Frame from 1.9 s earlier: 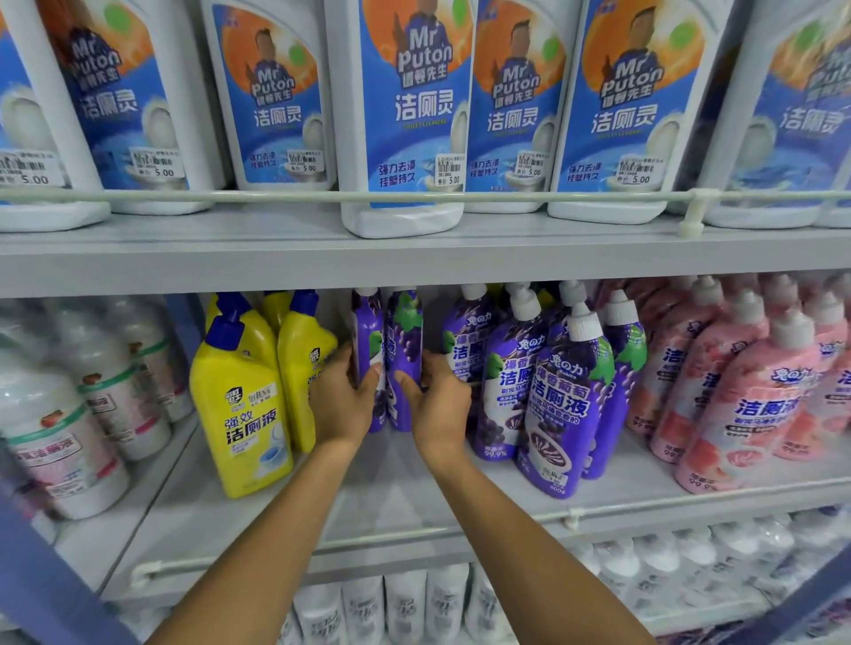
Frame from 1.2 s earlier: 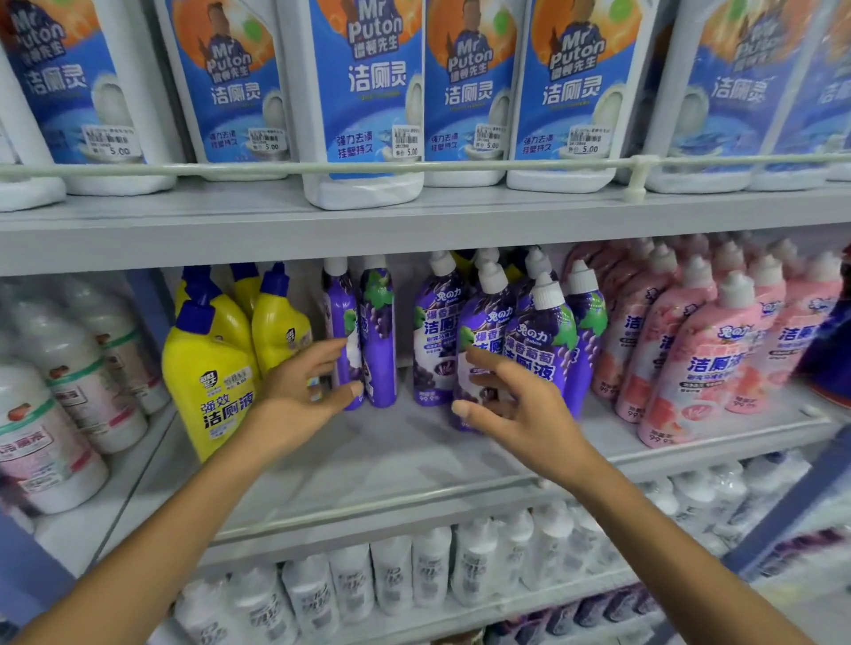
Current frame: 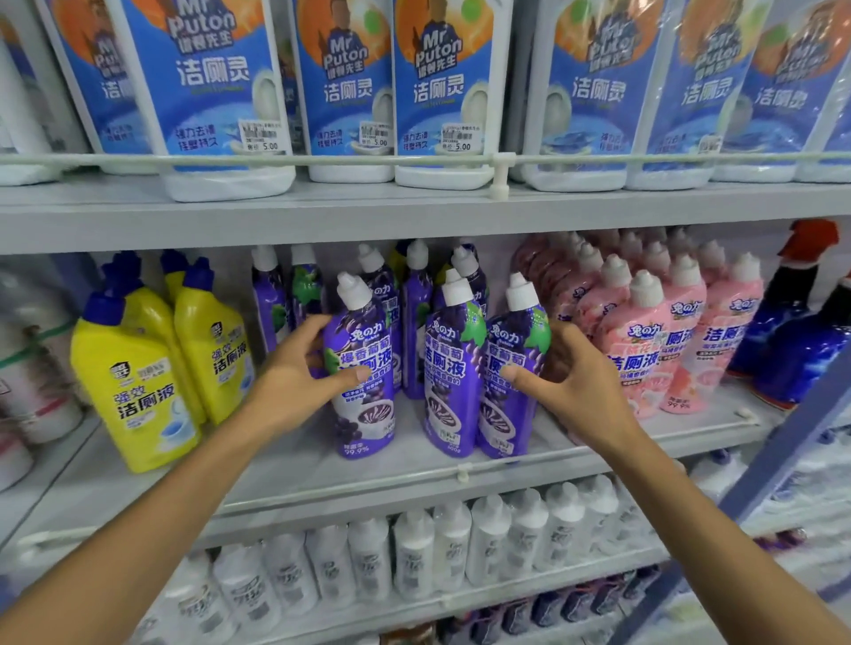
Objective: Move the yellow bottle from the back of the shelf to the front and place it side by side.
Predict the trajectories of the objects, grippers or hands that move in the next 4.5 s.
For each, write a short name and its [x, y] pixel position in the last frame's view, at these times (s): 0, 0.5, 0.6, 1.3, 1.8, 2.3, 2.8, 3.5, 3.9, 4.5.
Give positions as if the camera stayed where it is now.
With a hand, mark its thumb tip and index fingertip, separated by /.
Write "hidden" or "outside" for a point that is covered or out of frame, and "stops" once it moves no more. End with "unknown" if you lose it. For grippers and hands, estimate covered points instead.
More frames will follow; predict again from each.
purple toilet cleaner bottle: [359, 372] [292, 383] [272, 383] [255, 373] [264, 350] [247, 274] stops
purple toilet cleaner bottle: [512, 370] [500, 358] [431, 368] [290, 366] [289, 347] [353, 317] stops
purple toilet cleaner bottle: [379, 286] [379, 286] [379, 286] [379, 286] [379, 286] [379, 286] [379, 330] [314, 392] [278, 379] [279, 381]
purple toilet cleaner bottle: [453, 367] [453, 367] [453, 367] [453, 367] [453, 367] [453, 367] [492, 363] [414, 370] [366, 347] [373, 326]
left hand: [363, 372]/[348, 332] [292, 385]/[280, 337] [275, 383]/[261, 338] [258, 393]/[241, 366] [275, 371]/[258, 348] [332, 363]/[318, 310] [386, 311]/[359, 277] [328, 361]/[298, 323] [291, 344]/[251, 323] [282, 345]/[250, 302]
right hand: [508, 372]/[530, 333] [504, 374]/[514, 313] [452, 377]/[463, 311] [304, 378]/[333, 337] [298, 369]/[324, 333] [458, 355]/[478, 303] [492, 347]/[505, 296] [401, 356]/[423, 332] [350, 330]/[380, 314] [405, 333]/[419, 298]

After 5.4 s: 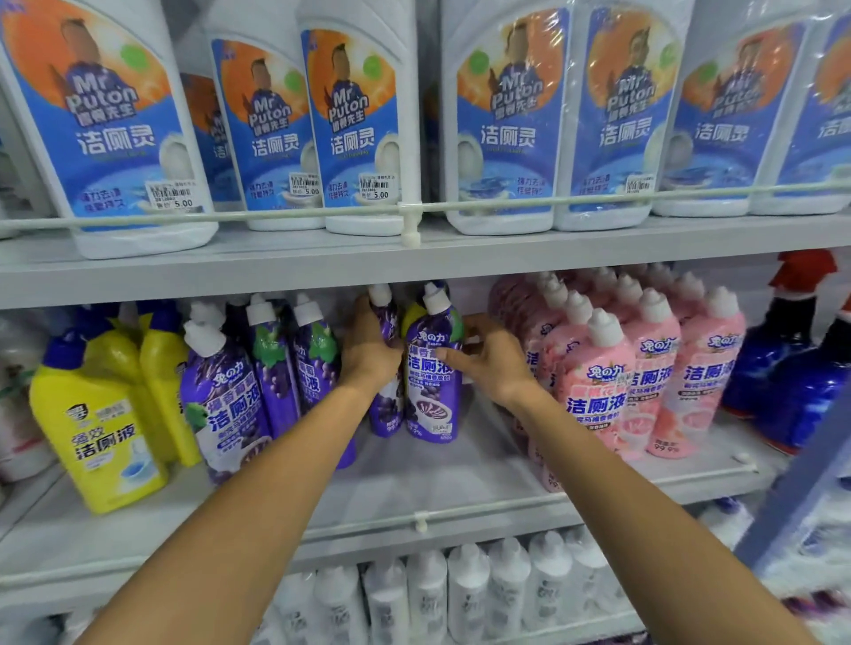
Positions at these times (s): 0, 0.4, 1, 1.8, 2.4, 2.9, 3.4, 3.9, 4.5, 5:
purple toilet cleaner bottle: [384, 362] [378, 396] [325, 405] [322, 387] stops
purple toilet cleaner bottle: [433, 368] [455, 387] [476, 370] [476, 355] [480, 347] stops
yellow toilet cleaner bottle: hidden [377, 342] [377, 342] [377, 342] [377, 342] [381, 341] [390, 357] [390, 392] [119, 438] [38, 452]
yellow toilet cleaner bottle: hidden [424, 355] [424, 355] [424, 355] [424, 355] [426, 355] [434, 373] [445, 406] [232, 412] [136, 439]
left hand: [395, 340]/[377, 306] [383, 374]/[361, 322] [328, 388]/[302, 330] [329, 368]/[306, 324] [376, 338]/[366, 282] [405, 311]/[383, 295] [411, 328]/[398, 326] [395, 405]/[380, 377] [109, 444]/[93, 403] [42, 444]/[23, 416]
right hand: [437, 355]/[456, 333] [449, 369]/[476, 350] [475, 346]/[507, 337] [480, 338]/[499, 324] [426, 342]/[450, 296] [414, 346]/[446, 287] [425, 364]/[443, 332] [445, 413]/[459, 382] [193, 425]/[231, 371] [89, 448]/[128, 402]

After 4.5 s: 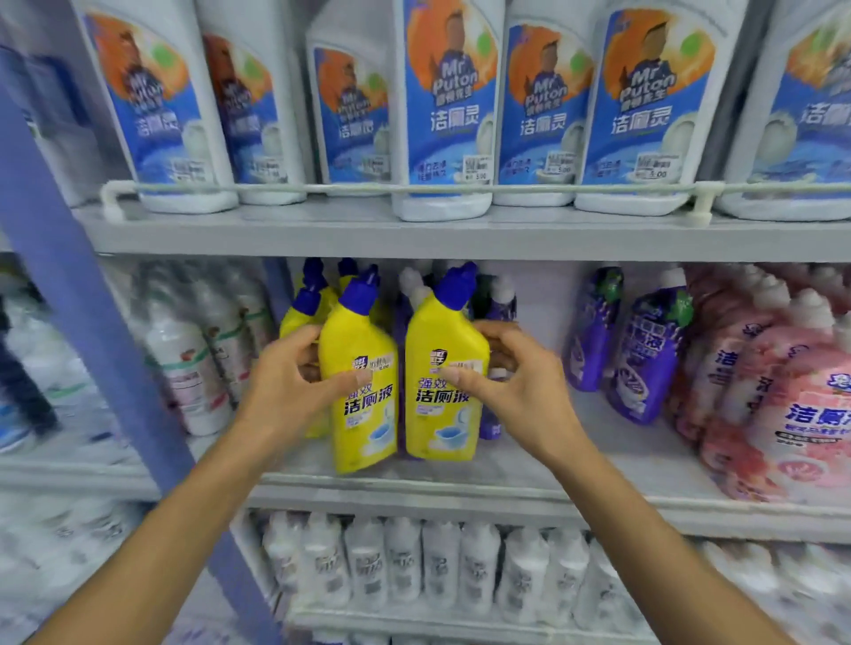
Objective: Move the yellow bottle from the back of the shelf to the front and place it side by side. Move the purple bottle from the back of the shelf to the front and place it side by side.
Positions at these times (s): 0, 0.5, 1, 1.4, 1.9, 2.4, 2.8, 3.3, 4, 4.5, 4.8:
purple toilet cleaner bottle: [422, 298] [422, 298] [422, 298] [422, 298] [422, 298] [435, 372] [524, 373] [534, 345] [530, 325] [522, 324] [523, 320]
purple toilet cleaner bottle: [499, 339] [499, 339] [499, 339] [499, 339] [499, 339] [502, 362] [587, 365] [584, 348] [575, 326] [561, 323] [566, 328]
yellow toilet cleaner bottle: [359, 376] [277, 379] [283, 361] [283, 362] [300, 354] stops
yellow toilet cleaner bottle: [445, 368] [344, 381] [344, 367] [338, 366] [333, 356] stops
left hand: [362, 380]/[347, 345] [288, 373]/[275, 349] [295, 356]/[277, 340] [288, 364]/[273, 340] [407, 386]/[381, 330] [426, 373]/[412, 336] [504, 369]/[499, 329] [531, 368]/[508, 348] [528, 346]/[506, 325] [532, 351]/[508, 342] [532, 349]/[506, 340]
right hand: [435, 374]/[458, 331] [324, 381]/[347, 349] [321, 359]/[353, 341] [326, 388]/[359, 337] [480, 371]/[503, 313] [489, 367]/[519, 307] [557, 375]/[605, 312] [555, 374]/[603, 336] [541, 349]/[597, 336] [545, 347]/[560, 324] [583, 340]/[599, 319]

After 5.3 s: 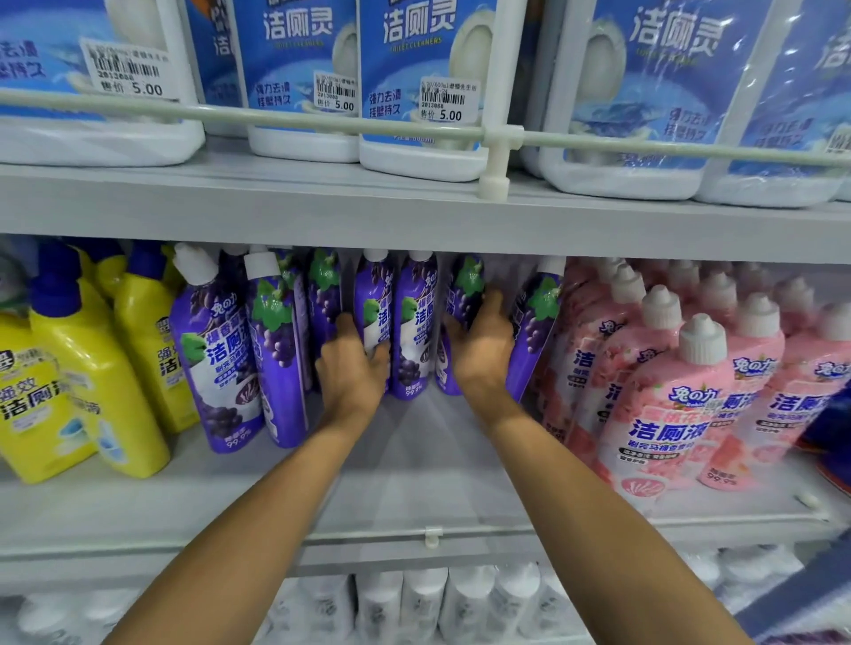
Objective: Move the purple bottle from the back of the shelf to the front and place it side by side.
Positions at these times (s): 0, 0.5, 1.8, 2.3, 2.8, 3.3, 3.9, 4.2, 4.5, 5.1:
purple toilet cleaner bottle: [374, 313] [365, 349] [98, 413] [87, 435] [110, 411] [121, 398] [101, 406] [103, 399] stops
purple toilet cleaner bottle: [533, 332] [533, 332] [533, 332] [533, 332] [533, 332] [533, 332] [533, 332] [533, 332] [533, 332] [505, 344]
purple toilet cleaner bottle: [460, 319] [453, 361] [233, 401] [233, 399] [233, 399] [238, 396] [251, 386] [243, 377] stops
left hand: [385, 341]/[356, 332] [368, 382]/[342, 367] [90, 463]/[80, 417] [84, 402]/[2, 337] [107, 402]/[54, 341] [102, 409]/[69, 357] [74, 420]/[45, 372] [47, 431]/outside [315, 436]/[292, 343] [438, 332]/[406, 305]
right hand: [450, 319]/[477, 304] [444, 377]/[473, 341] [245, 410]/[261, 362] [413, 401]/[424, 333] [384, 430]/[394, 361] [256, 418]/[278, 367] [268, 403]/[287, 359] [325, 418]/[343, 352] [477, 406]/[497, 332] [501, 340]/[532, 304]

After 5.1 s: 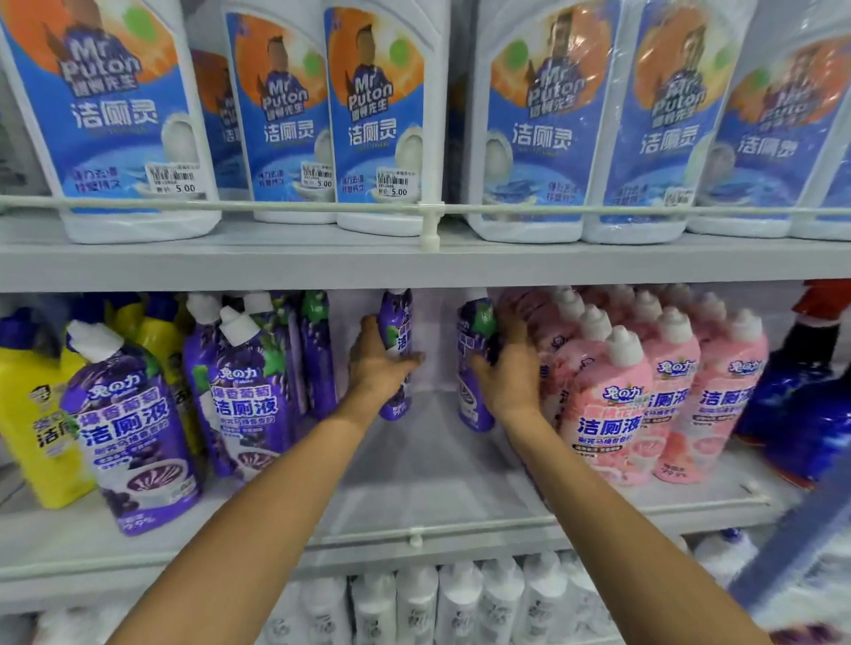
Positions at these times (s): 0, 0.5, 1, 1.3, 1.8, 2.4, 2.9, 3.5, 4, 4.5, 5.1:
purple toilet cleaner bottle: [130, 428] [130, 428] [130, 428] [130, 428] [130, 428] [130, 428] [130, 428] [130, 428] [142, 434] [328, 417] [360, 369]
purple toilet cleaner bottle: [395, 352] [389, 369] [386, 356] [374, 349] [369, 346] [371, 344] [362, 327] stops
purple toilet cleaner bottle: [476, 362] [453, 362] [442, 355] [426, 347] [421, 344] [419, 341] [408, 332] stops
purple toilet cleaner bottle: [250, 396] [250, 396] [250, 396] [250, 396] [250, 396] [250, 396] [250, 396] [250, 396] [238, 414] [403, 402] [423, 365]
left hand: [417, 355]/[388, 332] [384, 382]/[375, 355] [385, 393]/[373, 361] [376, 388]/[359, 354] [369, 384]/[352, 350] [375, 381]/[349, 349] [369, 431]/[348, 391] [102, 444]/[48, 410] [156, 453]/[143, 423] [331, 441]/[324, 402] [364, 410]/[349, 387]
right hand: [472, 359]/[497, 326] [458, 371]/[473, 344] [443, 383]/[462, 353] [428, 374]/[447, 343] [427, 370]/[442, 342] [426, 368]/[441, 341] [426, 391]/[437, 359] [249, 413]/[278, 342] [239, 403]/[260, 381] [410, 389]/[423, 354] [422, 396]/[441, 364]

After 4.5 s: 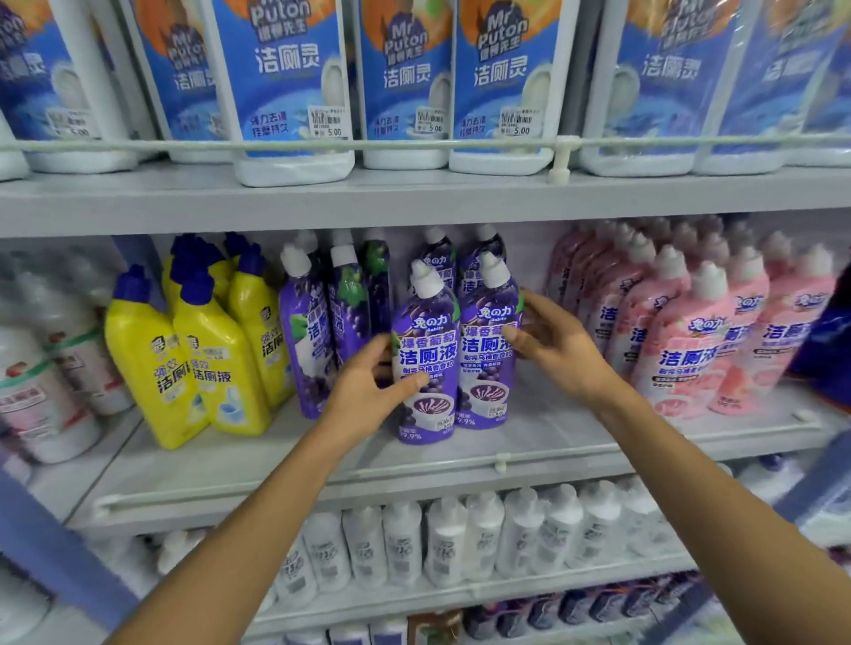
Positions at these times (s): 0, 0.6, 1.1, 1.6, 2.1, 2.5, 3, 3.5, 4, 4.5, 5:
purple toilet cleaner bottle: [306, 332] [306, 332] [306, 332] [306, 332] [306, 332] [307, 335] [317, 363] [363, 359] [435, 337] [442, 323] [445, 319]
purple toilet cleaner bottle: [350, 309] [350, 309] [350, 309] [350, 309] [350, 309] [349, 327] [376, 357] [431, 354] [500, 335] [506, 316] [504, 314]
purple toilet cleaner bottle: [425, 356] [439, 316] [449, 307] [453, 305] [433, 284] stops
purple toilet cleaner bottle: [488, 343] [489, 314] [489, 306] [490, 304] [489, 292] stops
left hand: [423, 380]/[412, 346] [436, 357]/[419, 337] [443, 341]/[424, 327] [441, 339]/[424, 324] [364, 362]/[349, 332] [325, 338]/[294, 301] [304, 367]/[296, 325] [371, 373]/[360, 326] [440, 369]/[426, 342] [445, 354]/[430, 331] [447, 355]/[429, 331]
right hand: [500, 329]/[503, 299] [490, 343]/[505, 313] [492, 328]/[506, 302] [490, 327]/[504, 300] [480, 350]/[494, 307] [337, 336]/[365, 289] [395, 357]/[394, 319] [450, 365]/[448, 333] [501, 362]/[514, 330] [509, 340]/[514, 308] [510, 344]/[518, 313]

